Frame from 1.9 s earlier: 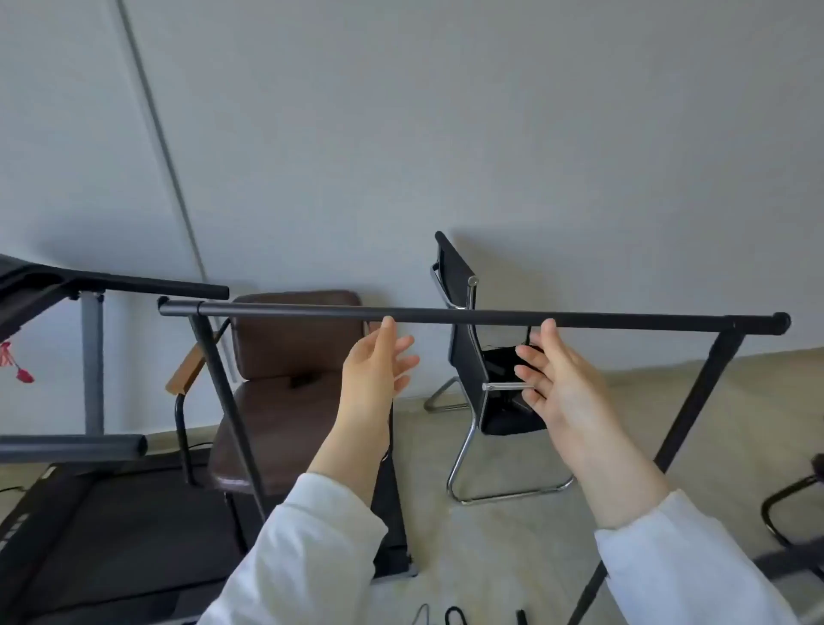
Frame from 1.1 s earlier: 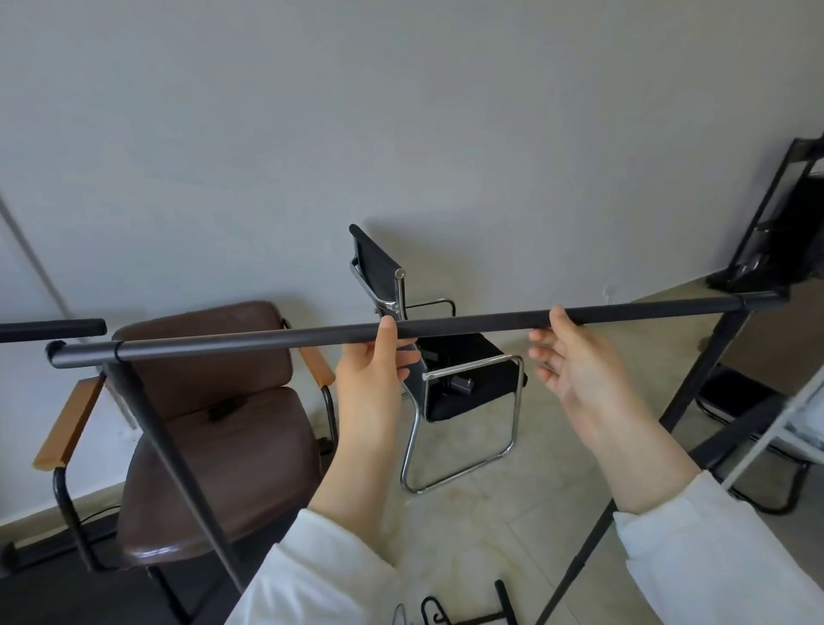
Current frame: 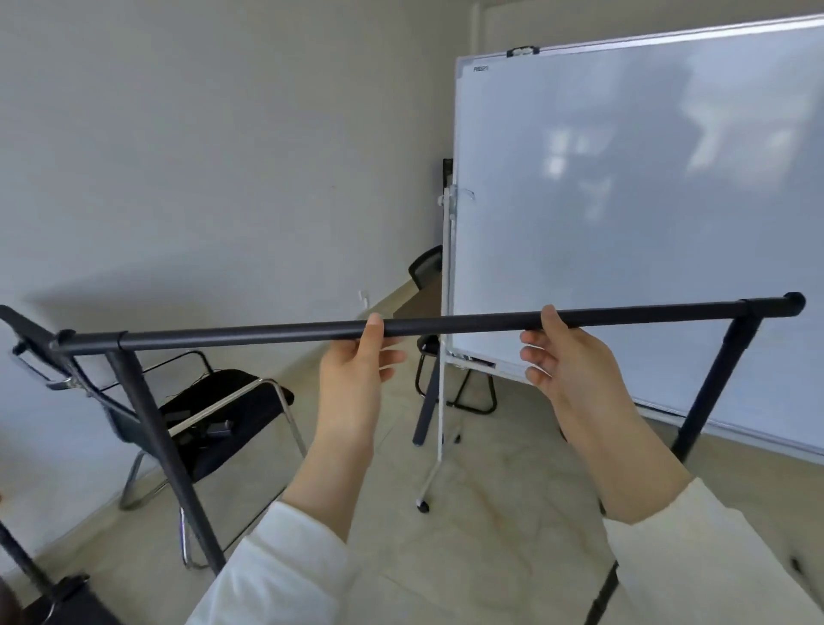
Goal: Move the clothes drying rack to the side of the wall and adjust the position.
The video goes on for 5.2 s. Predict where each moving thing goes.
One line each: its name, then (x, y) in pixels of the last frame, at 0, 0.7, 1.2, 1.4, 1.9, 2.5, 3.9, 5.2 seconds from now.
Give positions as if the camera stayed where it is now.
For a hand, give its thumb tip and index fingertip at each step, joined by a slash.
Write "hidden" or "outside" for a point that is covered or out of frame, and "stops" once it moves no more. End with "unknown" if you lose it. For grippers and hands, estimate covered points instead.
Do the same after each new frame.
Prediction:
black clothes drying rack: (444, 325) outside outside outside hidden hidden hidden hidden
left hand: (374, 311)/(397, 325) outside outside outside unknown
right hand: (544, 304)/(528, 322) outside unknown

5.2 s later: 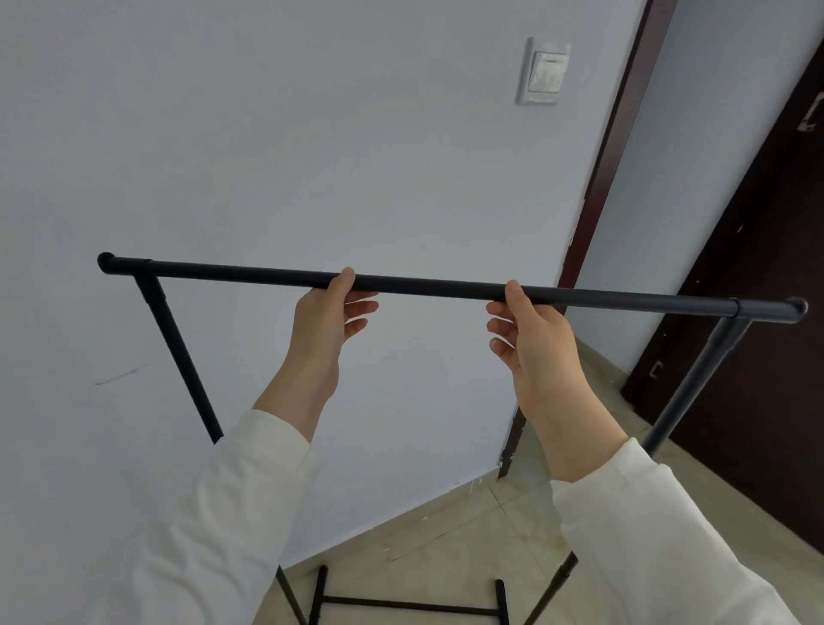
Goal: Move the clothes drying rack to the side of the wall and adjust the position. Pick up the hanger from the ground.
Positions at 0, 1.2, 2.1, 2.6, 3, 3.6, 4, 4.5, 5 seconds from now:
black clothes drying rack: (431, 287) (415, 314) (483, 321) (434, 293) (407, 262) (452, 246) (459, 246) (552, 228) (670, 382)
left hand: (349, 269)/(365, 279) (320, 294)/(349, 303) (674, 340)/(669, 319) (614, 291)/(601, 284) (562, 244)/(549, 239) (574, 222)/(560, 222) (575, 222)/(563, 223) (644, 237)/(630, 227) outside
right hand: (508, 282)/(498, 292) (502, 320)/(487, 332) (674, 445)/(675, 426) (631, 397)/(627, 385) (584, 340)/(580, 331) (577, 301)/(570, 294) (577, 298)/(570, 293) (622, 305)/(617, 299) outside

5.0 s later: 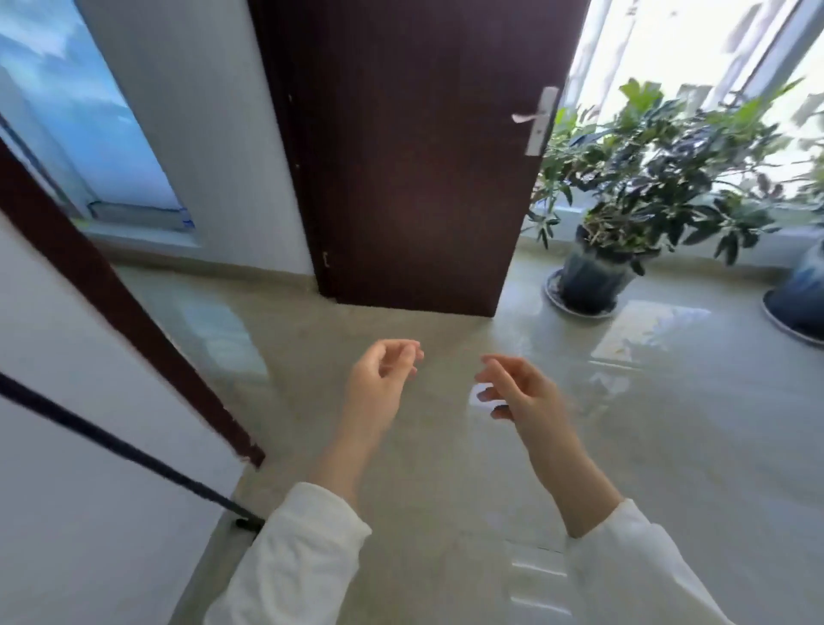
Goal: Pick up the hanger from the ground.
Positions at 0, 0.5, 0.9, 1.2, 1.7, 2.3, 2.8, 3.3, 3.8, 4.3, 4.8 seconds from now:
left hand: (412, 346)/(423, 348) outside outside outside outside outside outside outside outside outside outside
right hand: (486, 362)/(478, 360) outside unknown

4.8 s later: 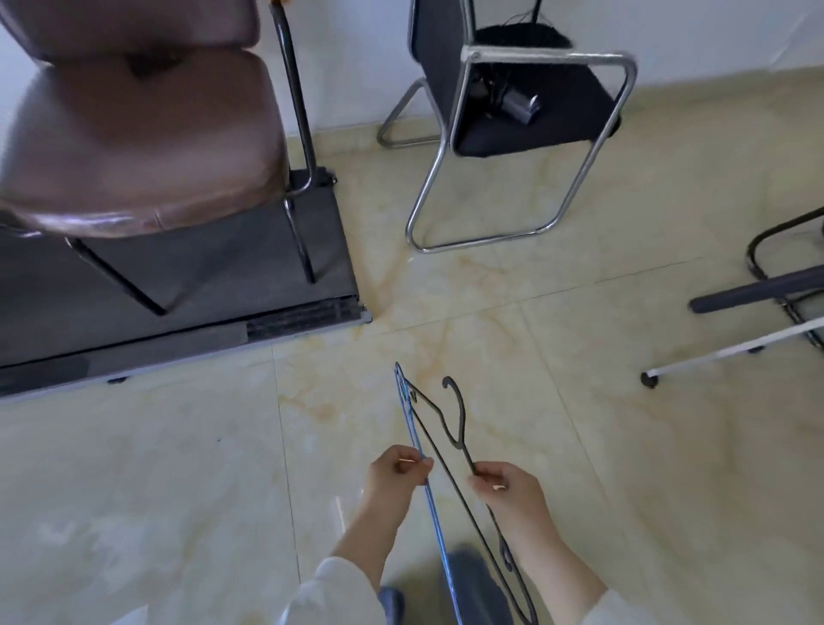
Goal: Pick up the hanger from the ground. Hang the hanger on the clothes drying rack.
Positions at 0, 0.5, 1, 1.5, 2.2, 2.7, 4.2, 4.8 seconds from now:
blue wire hanger: (421, 457) outside hidden hidden hidden hidden hidden hidden
black plastic hanger: (466, 477) outside hidden hidden hidden hidden hidden hidden
left hand: (432, 461)/(427, 463) outside unknown
right hand: (467, 478)/(469, 464) outside unknown

